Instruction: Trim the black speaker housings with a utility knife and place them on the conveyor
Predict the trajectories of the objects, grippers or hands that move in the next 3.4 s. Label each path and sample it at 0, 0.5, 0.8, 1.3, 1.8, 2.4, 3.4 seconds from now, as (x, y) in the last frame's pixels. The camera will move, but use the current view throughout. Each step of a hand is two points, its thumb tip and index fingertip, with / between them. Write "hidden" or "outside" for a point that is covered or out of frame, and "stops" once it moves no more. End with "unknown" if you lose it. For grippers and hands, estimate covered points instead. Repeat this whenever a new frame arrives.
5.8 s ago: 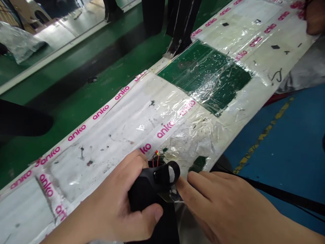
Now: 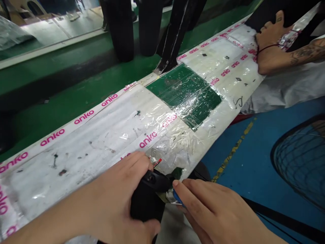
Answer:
blue utility knife: (178, 197) (178, 196) (179, 197) (178, 197) (177, 196) (181, 190) (178, 195)
black speaker housing: (146, 207) (148, 208) (149, 208) (149, 209) (151, 208) (153, 224) (154, 214)
left hand: (140, 212)/(143, 189) (146, 213)/(146, 191) (145, 212)/(145, 191) (148, 210)/(144, 190) (152, 212)/(152, 189) (161, 206)/(151, 192) (160, 207)/(154, 190)
right hand: (193, 200)/(171, 187) (193, 199)/(171, 185) (192, 200)/(171, 185) (194, 202)/(171, 185) (198, 209)/(176, 187) (201, 204)/(187, 199) (189, 198)/(174, 193)

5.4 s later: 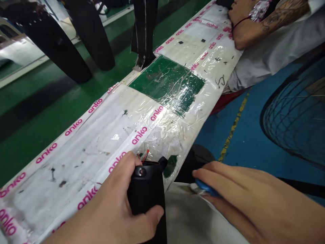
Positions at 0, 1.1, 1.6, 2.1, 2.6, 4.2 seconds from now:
blue utility knife: (204, 186) (201, 183) (184, 189) (176, 177) (175, 178) (174, 168)
black speaker housing: (147, 203) (171, 202) (150, 211) (146, 200) (148, 195) (148, 193)
left hand: (152, 201)/(143, 180) (162, 207)/(144, 164) (151, 207)/(142, 171) (156, 213)/(142, 171) (156, 213)/(144, 171) (156, 215)/(146, 175)
right hand: (212, 187)/(189, 178) (187, 187)/(180, 161) (188, 193)/(171, 178) (200, 183)/(168, 170) (200, 183)/(170, 169) (188, 166)/(169, 162)

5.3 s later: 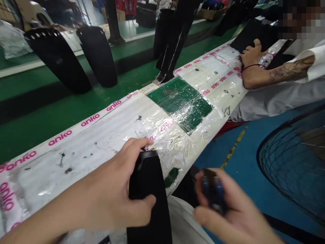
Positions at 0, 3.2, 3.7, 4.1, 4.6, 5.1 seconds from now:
blue utility knife: (213, 191) hidden hidden hidden (179, 189) (178, 189)
black speaker housing: (149, 200) outside outside outside hidden hidden
black speaker housing: (60, 61) (157, 192) (174, 199) (151, 213) (155, 196) (156, 190)
left hand: (154, 191)/(147, 151) (153, 191)/(149, 149) (179, 204)/(162, 158) (154, 215)/(154, 173) (152, 208)/(163, 168) (152, 209)/(162, 169)

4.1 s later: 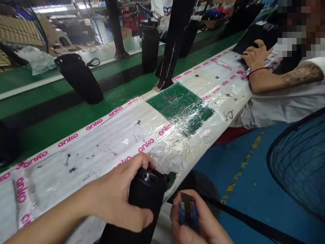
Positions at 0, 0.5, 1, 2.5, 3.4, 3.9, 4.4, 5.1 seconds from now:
blue utility knife: hidden (172, 192) (172, 192) hidden (169, 185) (172, 186) (180, 191) (191, 199)
black speaker housing: (140, 210) (140, 199) (141, 195) (141, 206) (143, 198) (145, 216) (141, 206) (154, 198)
left hand: (146, 215)/(147, 175) (144, 208)/(156, 170) (144, 209)/(155, 170) (148, 200)/(145, 179) (151, 203)/(148, 180) (154, 205)/(151, 185) (141, 196)/(152, 163) (165, 208)/(155, 161)

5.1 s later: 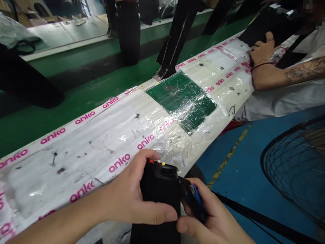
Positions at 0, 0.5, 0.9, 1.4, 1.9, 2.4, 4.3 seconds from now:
blue utility knife: (194, 200) (178, 198) (175, 195) (176, 187) (173, 192) (184, 200) hidden
black speaker housing: (157, 203) (146, 208) (146, 207) (143, 210) (133, 209) (138, 205) (59, 90)
black speaker housing: (26, 80) (26, 80) (26, 80) (26, 80) (26, 80) (26, 80) outside
left hand: (171, 215)/(157, 160) (163, 212)/(148, 172) (161, 212)/(151, 173) (157, 205)/(160, 173) (148, 207)/(147, 171) (149, 201)/(147, 159) outside
right hand: (175, 214)/(173, 189) (179, 201)/(170, 185) (195, 206)/(173, 187) (180, 185)/(173, 192) (176, 193)/(167, 184) (168, 200)/(165, 190) unknown

